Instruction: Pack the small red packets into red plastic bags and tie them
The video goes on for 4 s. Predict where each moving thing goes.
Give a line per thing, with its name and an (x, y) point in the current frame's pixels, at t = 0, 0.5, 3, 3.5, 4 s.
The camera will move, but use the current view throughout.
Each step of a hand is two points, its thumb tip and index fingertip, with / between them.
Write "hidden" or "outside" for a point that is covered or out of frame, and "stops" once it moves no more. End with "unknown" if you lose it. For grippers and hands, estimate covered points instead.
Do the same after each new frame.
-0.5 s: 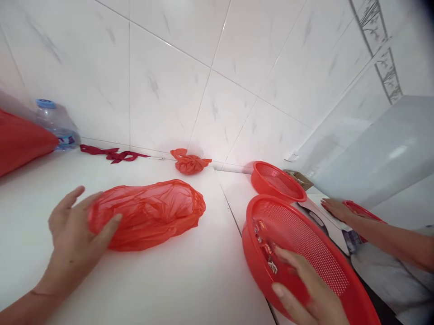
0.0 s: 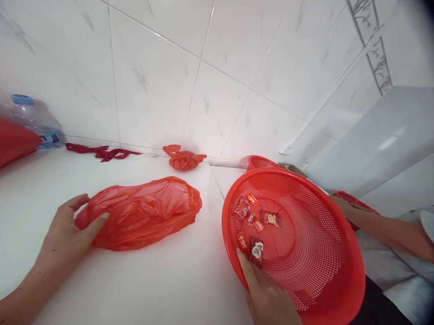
red plastic bag: (142, 214) (146, 215) (158, 215) (157, 215) (151, 224)
red plastic colander basket: (293, 246) (295, 252) (230, 229) stops
handful of small red packets: (258, 230) (258, 230) hidden (264, 207) (153, 215)
left hand: (109, 208)/(85, 196) (109, 210)/(89, 196) (104, 217)/(96, 200) stops
right hand: (257, 288)/(241, 251) (254, 277)/(247, 242) unknown

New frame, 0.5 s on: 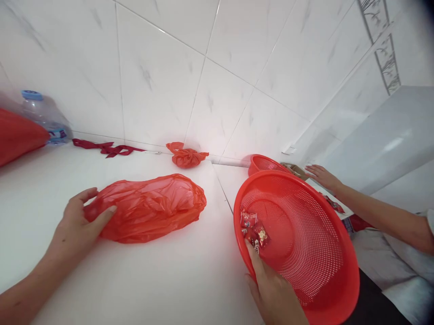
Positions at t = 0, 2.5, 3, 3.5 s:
red plastic bag: (149, 209) (161, 210) (160, 210) (154, 218)
red plastic colander basket: (296, 246) (232, 223) stops
handful of small red packets: (254, 233) hidden (265, 204) (157, 209)
left hand: (115, 203)/(95, 190) (109, 210)/(102, 194) stops

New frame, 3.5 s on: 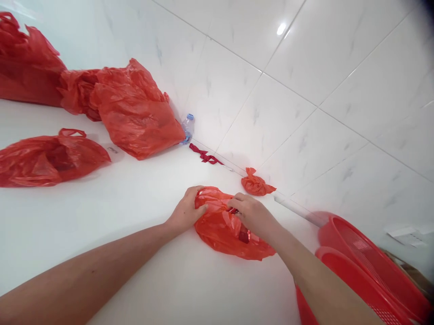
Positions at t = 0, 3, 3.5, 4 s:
handful of small red packets: (240, 224) (228, 220) stops

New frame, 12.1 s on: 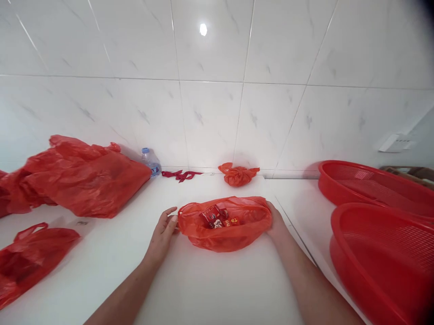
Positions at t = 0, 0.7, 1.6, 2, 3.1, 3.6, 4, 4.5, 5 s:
red plastic bag: (224, 226) (226, 227) (222, 222) (215, 214) (214, 221) (223, 216) (224, 219) (225, 223) (221, 222)
left hand: (176, 215)/(178, 208) (191, 206)/(189, 196) (185, 190)/(187, 193) (183, 171)/(183, 174) (165, 192)/(163, 172) (143, 223)/(142, 194) unknown
right hand: (258, 200)/(258, 203) (274, 210)/(265, 207) (265, 207)/(265, 205) (280, 190)/(277, 186) unknown

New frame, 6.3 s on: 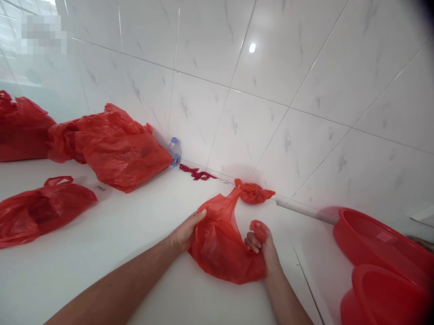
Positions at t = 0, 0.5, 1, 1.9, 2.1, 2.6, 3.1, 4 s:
red plastic bag: (224, 244) (221, 246) (228, 265) (226, 275) (228, 277) (227, 272) (225, 274) (237, 268)
left hand: (208, 211)/(219, 210) (210, 212)/(217, 214) (232, 247)/(236, 231) (229, 240)/(229, 232) (227, 244)/(227, 216) (222, 235)/(225, 237) (224, 239)/(222, 244) (255, 317)/(251, 321)
right hand: (258, 225)/(259, 240) (253, 229)/(248, 235) unknown

